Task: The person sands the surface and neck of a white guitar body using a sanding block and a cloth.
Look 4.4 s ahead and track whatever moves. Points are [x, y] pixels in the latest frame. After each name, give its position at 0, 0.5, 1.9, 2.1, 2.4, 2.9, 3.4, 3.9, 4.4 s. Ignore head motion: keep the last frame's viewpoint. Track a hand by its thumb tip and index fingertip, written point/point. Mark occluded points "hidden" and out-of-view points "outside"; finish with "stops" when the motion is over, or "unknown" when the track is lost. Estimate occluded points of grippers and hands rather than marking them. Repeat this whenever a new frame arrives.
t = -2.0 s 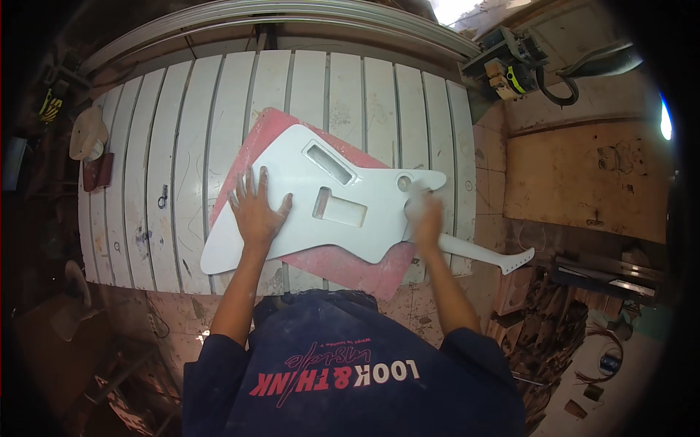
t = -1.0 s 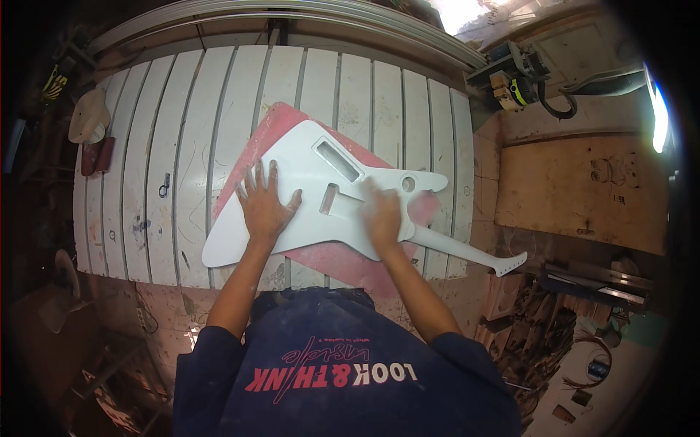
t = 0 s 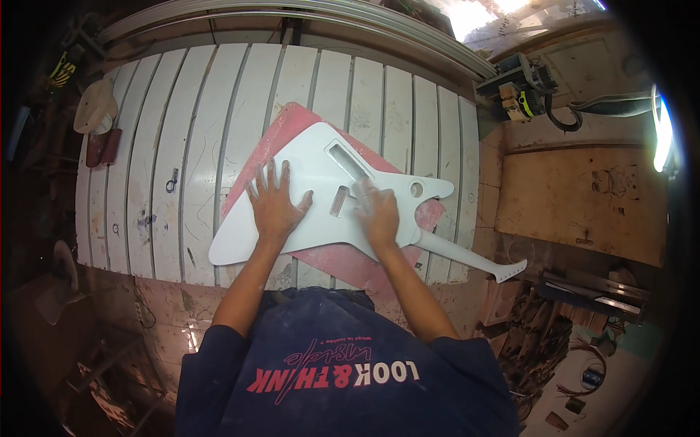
white sanding block with sandpaper: [365, 198] [413, 176] [369, 200] [357, 192] [370, 196] [371, 201] [420, 230] [399, 228] [398, 227]
right hand: [369, 198]/[376, 172] [394, 192]/[404, 166] [373, 211]/[360, 192] [366, 206]/[351, 186] [372, 207]/[359, 187] [377, 214]/[366, 191] [412, 238]/[427, 217] [389, 235]/[405, 211] [391, 234]/[407, 211]

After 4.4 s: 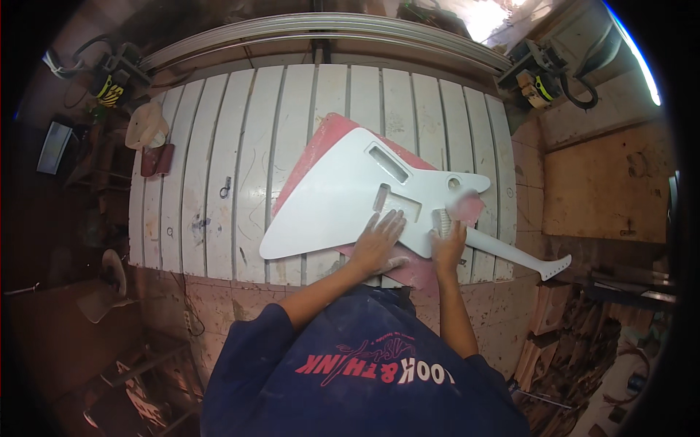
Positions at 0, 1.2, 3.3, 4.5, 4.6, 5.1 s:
left hand: [405, 258]/[399, 216] [389, 152]/[366, 128] [358, 216]/[323, 186] [417, 234]/[403, 188] [403, 231]/[387, 186] [357, 221]/[324, 191]

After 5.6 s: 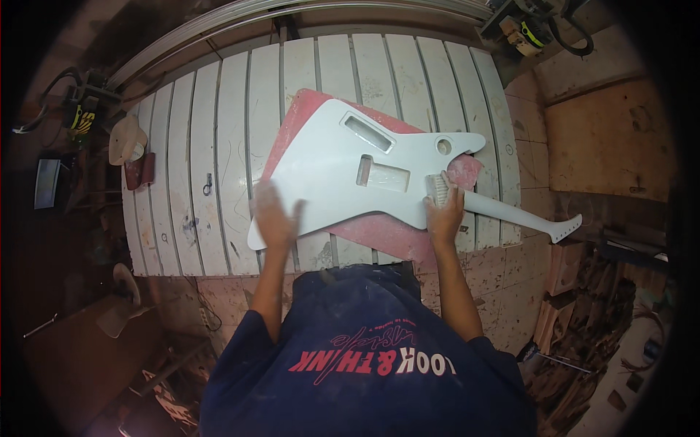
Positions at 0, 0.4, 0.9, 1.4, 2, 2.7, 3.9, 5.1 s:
left hand: [302, 201]/[269, 182] [333, 199]/[299, 176] [370, 216]/[363, 179] [370, 220]/[347, 181] [350, 203]/[325, 167] [260, 242]/[250, 239] [283, 214]/[256, 212] [343, 181]/[295, 147]

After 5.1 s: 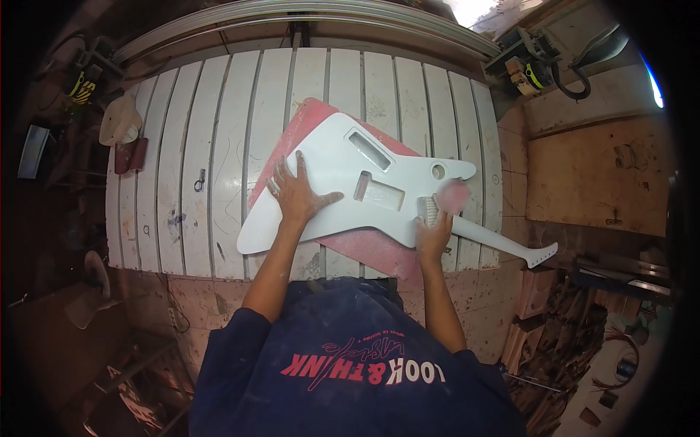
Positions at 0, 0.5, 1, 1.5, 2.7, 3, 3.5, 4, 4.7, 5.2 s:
white sanding block with sandpaper: [428, 212] [427, 211] [427, 212] [428, 211] [420, 208] [419, 206] [420, 206] [354, 224] [346, 204] [352, 191]
left hand: [339, 194]/[296, 154] [327, 181]/[295, 154] [333, 185]/[297, 154] [320, 177]/[298, 154] [310, 174]/[291, 151] [306, 172]/[286, 150] [383, 230]/[369, 189] [285, 184]/[259, 173] [292, 186]/[269, 180] [294, 186]/[272, 185]
right hand: [419, 220]/[436, 196] [419, 220]/[436, 196] [419, 220]/[436, 196] [419, 220]/[436, 196] [408, 216]/[428, 194] [407, 216]/[426, 195] [408, 216]/[427, 193] [355, 236]/[354, 207] [343, 209]/[340, 181] [348, 199]/[343, 171]

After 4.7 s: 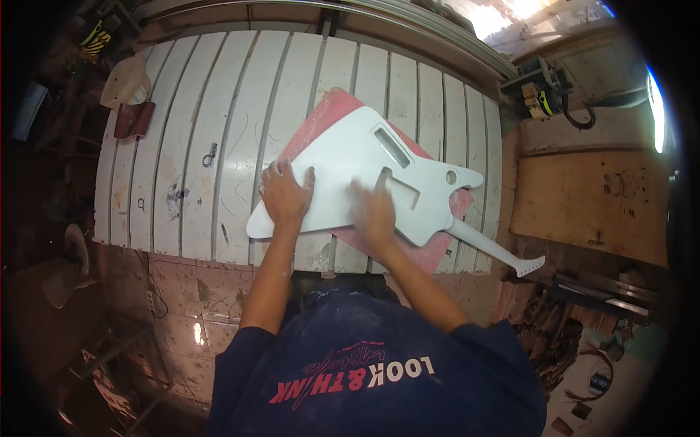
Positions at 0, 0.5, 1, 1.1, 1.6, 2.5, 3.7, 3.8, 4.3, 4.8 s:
white sanding block with sandpaper: [362, 198] [370, 185] [385, 152] [365, 200] [372, 172] [346, 162] [283, 202] [308, 169] [376, 118] [369, 145]
left hand: [310, 173]/[285, 164] [311, 173]/[287, 169] [311, 170]/[287, 166] [310, 171]/[287, 168] [311, 172]/[289, 170] [299, 162]/[287, 162] [244, 152]/[278, 156] [243, 152]/[276, 156] [276, 153]/[285, 159] [270, 154]/[281, 160]
right hand: [357, 203]/[359, 174] [364, 193]/[364, 165] [372, 177]/[377, 149] [366, 199]/[367, 172] [365, 183]/[365, 154] [344, 179]/[338, 153] [299, 194]/[290, 179] [313, 170]/[307, 152] [361, 135]/[362, 111] [356, 164]/[353, 141]

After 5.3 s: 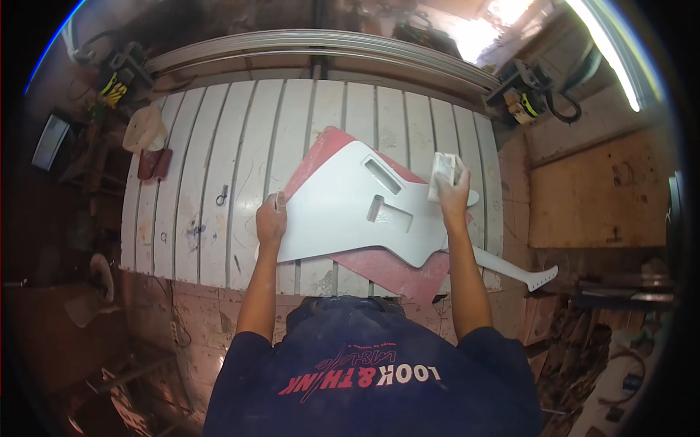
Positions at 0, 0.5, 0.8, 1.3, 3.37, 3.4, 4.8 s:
white sanding block with sandpaper: [443, 175] [439, 278] [412, 275] [420, 269] [435, 276] [436, 276] [438, 240]
left hand: [283, 193]/[279, 197] [372, 242]/[357, 211] [408, 269]/[403, 246] [418, 271]/[407, 255] [431, 275]/[421, 267] [431, 275]/[422, 268] [412, 209]/[395, 182]
right hand: [438, 176]/[447, 161] [452, 276]/[437, 266] [420, 271]/[409, 262] [420, 270]/[417, 261] [438, 271]/[429, 268] [438, 271]/[430, 269] [431, 243]/[437, 244]

